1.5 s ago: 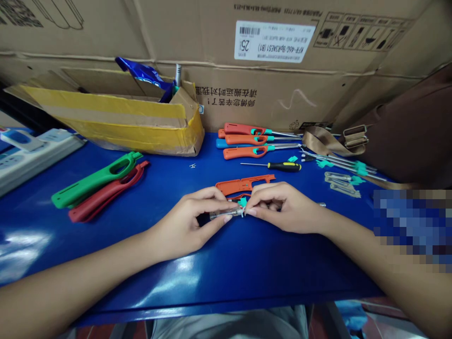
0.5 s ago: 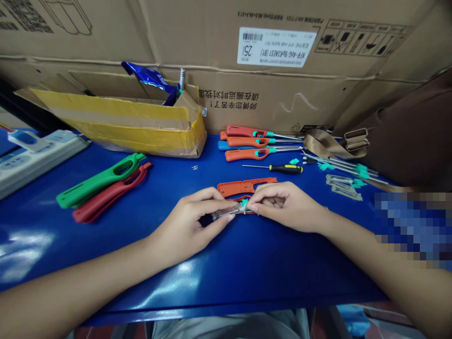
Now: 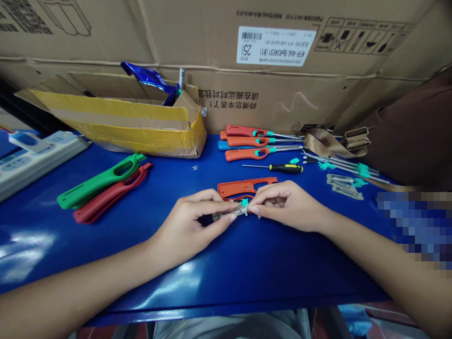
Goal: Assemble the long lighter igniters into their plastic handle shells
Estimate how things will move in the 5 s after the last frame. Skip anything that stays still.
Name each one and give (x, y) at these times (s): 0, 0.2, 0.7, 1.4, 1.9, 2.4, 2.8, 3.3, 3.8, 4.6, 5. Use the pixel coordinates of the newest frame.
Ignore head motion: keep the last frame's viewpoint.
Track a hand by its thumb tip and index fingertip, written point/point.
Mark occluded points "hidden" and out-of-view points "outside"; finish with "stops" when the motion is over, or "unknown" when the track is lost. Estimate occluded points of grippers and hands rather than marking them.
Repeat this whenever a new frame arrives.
orange handle shell cover: (245, 186) (245, 186) (245, 186) (245, 186) (245, 186) (245, 186) (245, 186) (245, 186) (244, 185) (244, 190) (238, 201)
left hand: (232, 216)/(243, 206) (230, 214)/(240, 204) (231, 215)/(240, 208) (222, 212)/(233, 207) (221, 209)/(230, 206) (217, 208)/(226, 199) (220, 214)/(238, 207) (219, 216)/(243, 210) (222, 213)/(240, 205) (215, 198)/(230, 179) (212, 214)/(219, 197)
right hand: (248, 211)/(246, 214) (247, 209)/(248, 211) (247, 208)/(249, 212) (248, 207)/(246, 205) (249, 206)/(246, 207) (259, 199)/(254, 199) (264, 208)/(268, 209) (262, 204)/(262, 206) (264, 190)/(261, 191) (264, 181)/(264, 183) (253, 211)/(244, 190)

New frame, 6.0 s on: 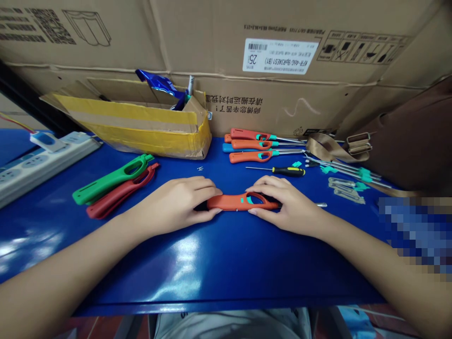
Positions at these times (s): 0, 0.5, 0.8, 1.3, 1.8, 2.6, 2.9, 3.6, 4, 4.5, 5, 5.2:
orange lighter body with metal tube: (242, 206) (243, 207) (241, 206) (241, 205) (242, 200) (240, 208) (243, 216) (241, 214) (242, 222) (239, 212) (241, 212) (239, 206)
orange handle shell cover: (239, 201) (240, 202) (239, 200) (239, 200) (241, 195) (240, 204) (243, 212) (239, 209) (241, 217) (238, 208) (241, 208) (238, 203)
left hand: (218, 210)/(219, 202) (217, 211)/(220, 203) (215, 212)/(220, 203) (224, 211)/(229, 202) (222, 206)/(226, 198) (233, 216)/(231, 213) (240, 223)/(233, 226) (242, 221)/(248, 209) (241, 233)/(249, 222) (233, 223)/(241, 213) (233, 217)/(240, 208) (230, 213)/(235, 206)
right hand: (252, 210)/(245, 195) (252, 210)/(245, 196) (253, 208)/(245, 193) (256, 207)/(248, 198) (261, 203)/(260, 196) (257, 214)/(250, 203) (254, 216)/(253, 215) (253, 222)/(246, 207) (251, 228)/(256, 226) (269, 214)/(280, 219) (259, 219)/(270, 217) (264, 210)/(271, 212)

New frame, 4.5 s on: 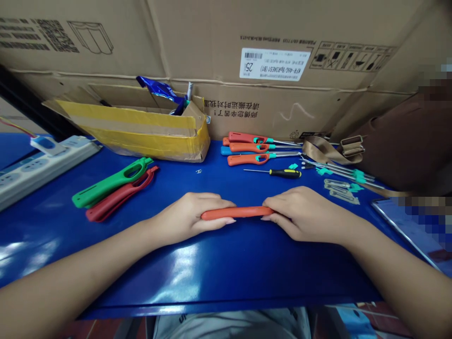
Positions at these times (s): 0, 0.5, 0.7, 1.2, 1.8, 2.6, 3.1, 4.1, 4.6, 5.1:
orange lighter body with metal tube: (237, 214) (239, 214) (237, 208) (222, 196) (225, 205) (224, 210) (227, 209) (234, 215) (238, 212) (242, 209)
orange handle shell cover: (237, 210) (239, 210) (236, 205) (221, 192) (223, 201) (222, 206) (226, 206) (232, 212) (237, 209) (239, 207)
teal nozzle collar: hidden hidden hidden (277, 186) (256, 201) (254, 208) (256, 203) hidden hidden hidden
left hand: (231, 224)/(239, 214) (231, 219)/(239, 210) (228, 215)/(233, 208) (219, 202)/(214, 202) (225, 209)/(220, 214) (230, 215)/(214, 226) (229, 214)/(229, 212) (237, 222)/(238, 208) (231, 221)/(237, 210) (234, 218)/(239, 205)
right hand: (266, 215)/(277, 220) (257, 220)/(268, 219) (261, 211)/(268, 213) (268, 198)/(267, 183) (263, 204)/(257, 201) (265, 208)/(253, 206) (265, 207)/(254, 204) (252, 222)/(250, 217) (254, 215)/(246, 201) (252, 216)/(257, 208)

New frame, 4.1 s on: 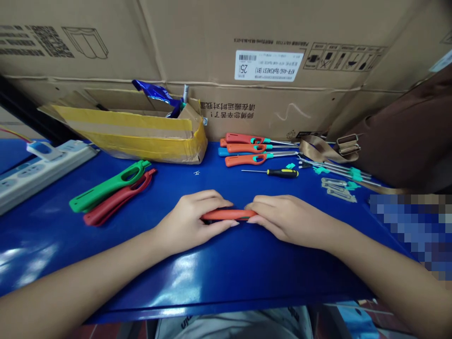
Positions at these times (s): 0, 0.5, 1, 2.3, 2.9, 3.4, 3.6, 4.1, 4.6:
orange lighter body with metal tube: (232, 216) (236, 212) (240, 210) (245, 209) (246, 207) (247, 209) (246, 210) (239, 213) (245, 213)
orange handle shell cover: (230, 213) (235, 210) (237, 208) (242, 207) (244, 206) (244, 208) (243, 208) (237, 211) (242, 212)
black and yellow screwdriver: (279, 173) (279, 173) (279, 173) (279, 173) (279, 173) (278, 172) (265, 169) (237, 181) (255, 167)
small silver screw: hidden hidden hidden hidden hidden hidden hidden (194, 175) (209, 188)
left hand: (235, 223)/(235, 209) (229, 222)/(235, 211) (232, 219)/(237, 206) (232, 215)/(233, 200) (232, 217)/(236, 203) (230, 217)/(233, 201) (227, 218)/(232, 203) (223, 221)/(233, 205) (228, 223)/(236, 205)
right hand: (250, 223)/(248, 217) (252, 215)/(244, 202) (250, 217)/(255, 208) (251, 208)/(252, 208) (255, 216)/(255, 205) (286, 177)/(284, 170) (272, 176)/(270, 173) (239, 186)/(240, 183) (255, 163)/(257, 162)

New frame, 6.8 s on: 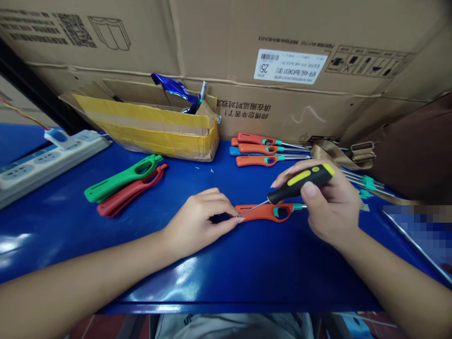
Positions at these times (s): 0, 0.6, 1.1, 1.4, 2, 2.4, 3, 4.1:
orange lighter body with metal tube: (263, 214) (264, 216) (266, 221) (265, 222) (266, 223) (263, 221) (265, 223) (266, 222)
orange handle shell cover: (261, 212) (261, 215) (263, 220) (262, 222) (263, 222) (260, 221) (262, 222) (263, 221)
black and yellow screwdriver: (293, 186) (303, 185) (296, 195) (292, 198) (288, 199) (290, 211) (290, 210) (289, 208)
left hand: (243, 220)/(242, 221) (245, 232)/(255, 209) (252, 246)/(259, 222) (251, 246)/(259, 222) (252, 245)/(260, 221) (252, 244)/(258, 223) (252, 244)/(259, 219) (252, 241)/(258, 223)
right hand: (302, 183)/(291, 175) (309, 176)/(299, 173) (297, 193)/(290, 185) (290, 197)/(286, 187) (288, 207)/(295, 171) (270, 219)/(283, 186) (296, 221)/(302, 175) (283, 212)/(277, 177)

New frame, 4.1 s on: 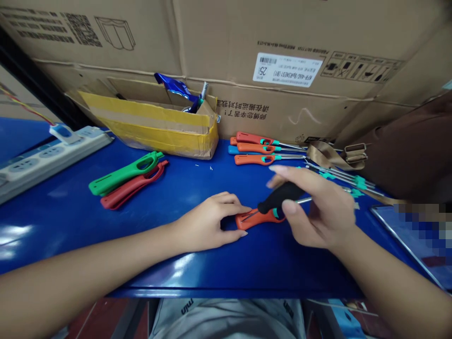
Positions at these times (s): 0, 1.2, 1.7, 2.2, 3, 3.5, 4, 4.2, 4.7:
black and yellow screwdriver: (278, 198) (271, 176) (269, 177) (267, 176) (271, 191) (274, 187) (273, 188) (273, 183) (277, 183)
left hand: (247, 233)/(254, 217) (248, 220)/(257, 206) (249, 220)/(253, 208) (250, 225)/(255, 207) (252, 226)/(253, 211) (253, 225)/(258, 207) stops
right hand: (274, 204)/(269, 171) (271, 176)/(259, 146) (268, 184)/(266, 151) (271, 176)/(267, 150) (260, 198)/(252, 173) (263, 190)/(257, 167) (267, 188)/(259, 168) (268, 185)/(261, 162) (261, 188)/(261, 167)

